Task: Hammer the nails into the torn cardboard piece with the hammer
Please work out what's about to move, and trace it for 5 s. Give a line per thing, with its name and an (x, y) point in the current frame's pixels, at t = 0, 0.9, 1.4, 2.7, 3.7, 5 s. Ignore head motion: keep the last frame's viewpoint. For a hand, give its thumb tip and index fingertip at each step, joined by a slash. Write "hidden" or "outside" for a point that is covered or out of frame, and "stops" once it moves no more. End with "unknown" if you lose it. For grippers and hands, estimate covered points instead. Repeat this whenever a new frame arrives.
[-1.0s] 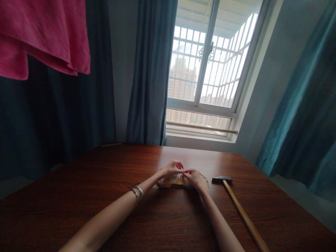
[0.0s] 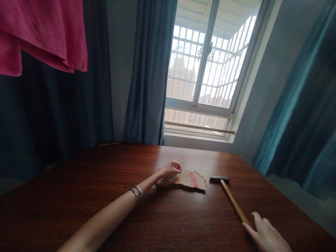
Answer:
wooden-handled hammer: (235, 203) (202, 180) (199, 183) (197, 183) (222, 194) (232, 203)
left hand: (181, 172)/(182, 171) (181, 172)/(181, 172) (181, 172)/(181, 173) (181, 173)/(180, 173) (178, 168)/(178, 166) (133, 184)/(136, 185)
right hand: (247, 230)/(247, 221) (214, 196)/(213, 203) (209, 196)/(204, 200) (206, 196)/(203, 201) (230, 208)/(227, 204) (243, 224)/(241, 218)

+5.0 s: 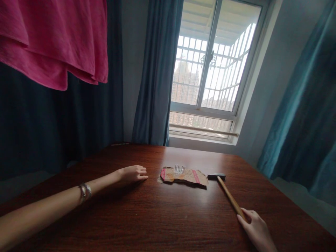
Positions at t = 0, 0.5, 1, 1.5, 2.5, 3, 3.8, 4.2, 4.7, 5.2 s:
wooden-handled hammer: (232, 200) (232, 199) (232, 199) (232, 199) (232, 199) (232, 199) (232, 199) (232, 199) (233, 200) (215, 181)
small metal nail: hidden (146, 181) (143, 182) (171, 164) (181, 162) (185, 166) stops
left hand: (144, 177)/(146, 178) (146, 177)/(146, 180) (144, 178)/(143, 178) (170, 167)/(171, 168) (180, 161)/(182, 161) (183, 165)/(184, 164) (187, 169)/(186, 168) stops
right hand: (241, 215)/(239, 211) (239, 208)/(240, 204) (238, 203)/(237, 200) (203, 179)/(200, 177) (187, 166)/(186, 166) (185, 167)/(184, 167) (186, 169)/(184, 169) (194, 170)/(193, 170) (240, 214)/(239, 212) (217, 185)/(214, 190)

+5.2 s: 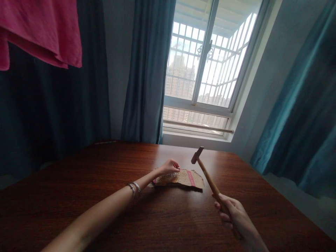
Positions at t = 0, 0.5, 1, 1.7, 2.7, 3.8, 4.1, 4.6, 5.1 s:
wooden-handled hammer: (212, 184) (197, 185) (197, 184) (194, 185) (192, 183) (191, 182) (191, 182) (198, 180) (223, 195)
left hand: (180, 171)/(180, 171) (180, 171)/(179, 172) (180, 172)/(178, 173) (180, 173)/(177, 173) (176, 171)/(175, 172) (174, 169)/(174, 170) (175, 170)/(174, 171) (172, 170)/(173, 165) (163, 180)/(166, 168)
right hand: (216, 194)/(212, 199) (203, 193)/(201, 203) (203, 194)/(202, 204) (202, 194)/(200, 203) (199, 191)/(198, 202) (197, 189)/(196, 199) (198, 189)/(197, 201) (205, 191)/(205, 203) (227, 205)/(226, 201)

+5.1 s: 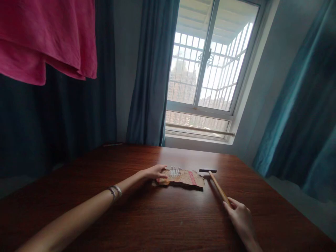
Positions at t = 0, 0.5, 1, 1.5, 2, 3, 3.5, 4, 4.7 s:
wooden-handled hammer: (222, 193) (222, 194) (211, 174) stops
torn cardboard piece: (178, 178) (178, 178) (179, 179) (177, 180) (177, 180) (178, 181) (178, 183) (179, 182) (242, 191)
left hand: (167, 179)/(169, 168) (165, 183)/(168, 173) (164, 183)/(169, 172) (163, 183)/(168, 170) (163, 177)/(169, 170) (164, 175)/(168, 174) (163, 176)/(168, 175) (169, 164)/(172, 168) (186, 165)/(186, 168)
right hand: (226, 202)/(226, 199) (226, 204)/(226, 201) (206, 181)/(202, 175) (185, 178)/(182, 175) (185, 176)/(184, 173) (187, 177)/(184, 172) (188, 180)/(184, 176) unknown

